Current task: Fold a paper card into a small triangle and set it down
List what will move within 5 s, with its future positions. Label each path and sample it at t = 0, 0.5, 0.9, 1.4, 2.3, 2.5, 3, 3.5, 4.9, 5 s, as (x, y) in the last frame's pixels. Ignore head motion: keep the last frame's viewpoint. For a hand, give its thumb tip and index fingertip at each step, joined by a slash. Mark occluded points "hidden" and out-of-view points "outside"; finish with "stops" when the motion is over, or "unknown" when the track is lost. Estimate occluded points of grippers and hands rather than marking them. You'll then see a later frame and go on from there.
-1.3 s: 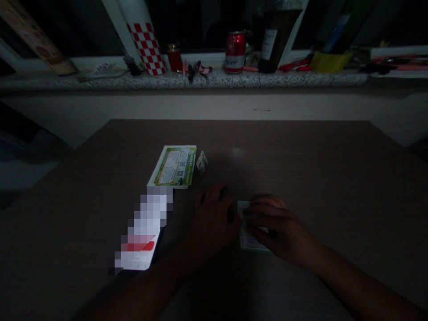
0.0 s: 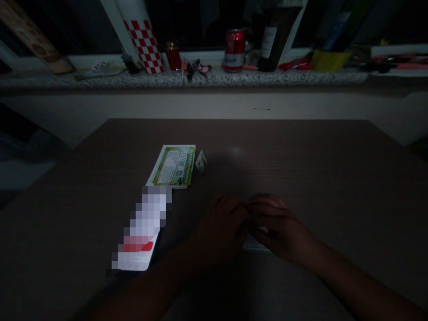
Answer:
printed paper card: (254, 232) (255, 229) (256, 227) (255, 226) (256, 226) (256, 226) (256, 226) (255, 226) (260, 214) (260, 216)
left hand: (245, 225)/(250, 222) (244, 228)/(252, 228) (243, 229)/(256, 224) (241, 231)/(259, 222) (242, 231)/(260, 222) (241, 231)/(260, 223) (241, 231)/(259, 222) (241, 232)/(259, 223) (245, 219)/(247, 220) (247, 223)/(251, 223)
right hand: (250, 230)/(245, 230) (257, 225)/(255, 229) (266, 224)/(264, 227) (268, 222)/(268, 225) (266, 213)/(264, 216) (266, 205)/(264, 208) (267, 218)/(261, 206) (275, 243)/(261, 201) (277, 222)/(276, 224) (274, 225)/(276, 227)

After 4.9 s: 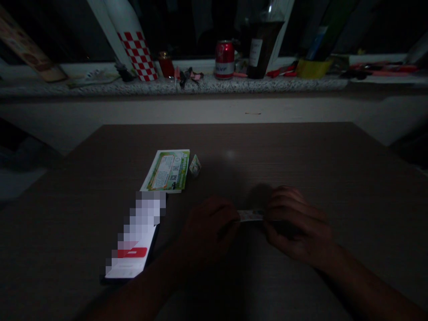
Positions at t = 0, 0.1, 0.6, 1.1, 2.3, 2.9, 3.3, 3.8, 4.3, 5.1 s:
printed paper card: (251, 216) (251, 218) (249, 220) (250, 218) (254, 223) (254, 221) (256, 220) (252, 215) (244, 203) (255, 218)
left hand: (237, 221)/(239, 222) (239, 224)/(242, 225) (247, 233)/(248, 236) (249, 231)/(247, 236) (246, 228)/(245, 233) (243, 224)/(242, 228) (239, 223)/(239, 225) (236, 218)/(237, 217) (251, 229)/(250, 214) (240, 223)/(248, 218)
right hand: (267, 223)/(265, 224) (265, 225)/(265, 228) (255, 229)/(258, 236) (256, 228)/(259, 234) (257, 228)/(262, 231) (265, 224)/(268, 229) (274, 220)/(277, 227) (270, 220)/(268, 223) (260, 229)/(254, 227) (267, 225)/(267, 228)

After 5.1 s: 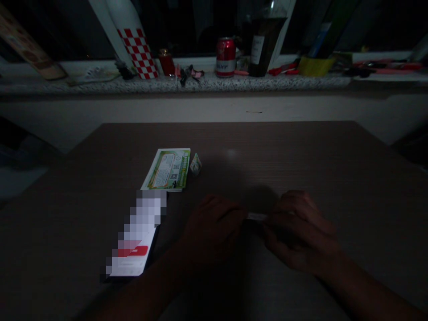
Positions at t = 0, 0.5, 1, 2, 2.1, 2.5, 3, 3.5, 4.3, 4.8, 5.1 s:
printed paper card: (256, 217) (257, 223) (255, 225) (251, 212) (251, 213) (250, 211) (242, 235) (244, 264) (257, 226) (253, 227) (253, 227)
left hand: (240, 222)/(248, 218) (248, 231)/(253, 229) (249, 231)/(252, 232) (229, 216)/(231, 216) (231, 219)/(232, 218) (229, 212)/(231, 209) (223, 198)/(226, 200) (241, 219)/(244, 225) (253, 237)/(250, 228) (248, 224)/(247, 224) (248, 223)/(248, 225)
right hand: (268, 224)/(268, 227) (260, 229)/(263, 233) (260, 231)/(265, 234) (279, 218)/(279, 214) (273, 221)/(270, 209) (277, 215)/(274, 216) (278, 225)/(267, 223) (256, 274)/(245, 254) (257, 236)/(262, 226) (263, 227)/(258, 218) (262, 224)/(258, 218)

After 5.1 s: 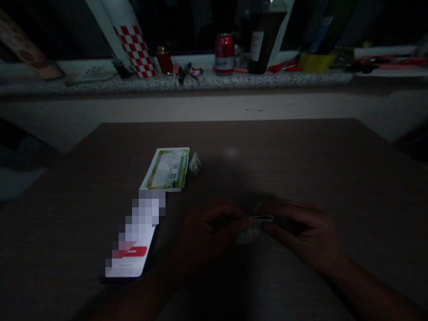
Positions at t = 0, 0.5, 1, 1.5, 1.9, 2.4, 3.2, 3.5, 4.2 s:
right hand: (262, 224)/(258, 218) (264, 226)/(258, 219) (263, 225)/(258, 221) (263, 226)/(258, 221) (265, 227)/(261, 225) (265, 226)/(260, 227) (272, 225)/(267, 226) (271, 226)/(267, 225) (276, 227)/(275, 232)

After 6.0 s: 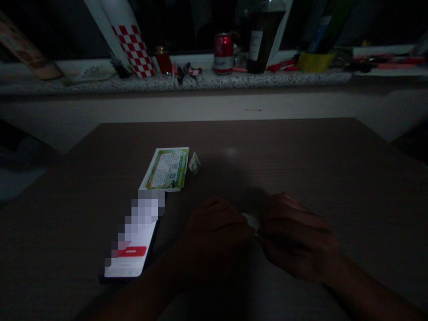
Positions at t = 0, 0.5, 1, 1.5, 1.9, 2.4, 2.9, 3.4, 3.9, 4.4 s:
printed paper card: (252, 223) (253, 227) (261, 241) (258, 223) (252, 226) (253, 230) (255, 222) (254, 216) (261, 216) (255, 222)
left hand: (244, 235)/(254, 240) (248, 244)/(261, 249) (254, 257)/(265, 258) (240, 227)/(243, 230) (246, 236)/(247, 243) (246, 242)/(246, 247) (237, 235)/(241, 238) (235, 214)/(234, 217) (250, 228)/(248, 227) (244, 223)/(245, 220)
right hand: (263, 236)/(260, 240) (264, 241)/(265, 244) (264, 239)/(264, 235) (274, 226)/(274, 226) (260, 237)/(260, 238) (259, 239)/(263, 241) (278, 224)/(280, 230) (282, 224)/(270, 206) (262, 221)/(261, 207) (258, 220)/(259, 223)

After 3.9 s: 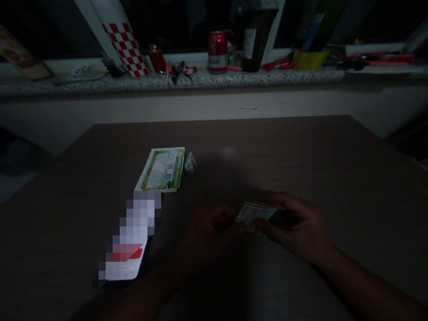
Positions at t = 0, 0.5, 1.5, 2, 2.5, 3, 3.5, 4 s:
printed paper card: (256, 215) (250, 221) (248, 226) (241, 212) (246, 216) (246, 214) (243, 219) (238, 217)
left hand: (245, 227)/(244, 226) (239, 222)/(240, 219) (232, 214)/(236, 216) (225, 204)/(224, 205) (230, 220)/(236, 209) (231, 218)/(234, 215) (233, 218)/(232, 224) (211, 199)/(210, 201)
right hand: (257, 220)/(256, 206) (253, 219)/(254, 222) (250, 224)/(252, 230) (254, 222)/(252, 223) (256, 208)/(252, 207) (258, 221)/(255, 219) (251, 229)/(250, 233) (260, 226)/(257, 229)

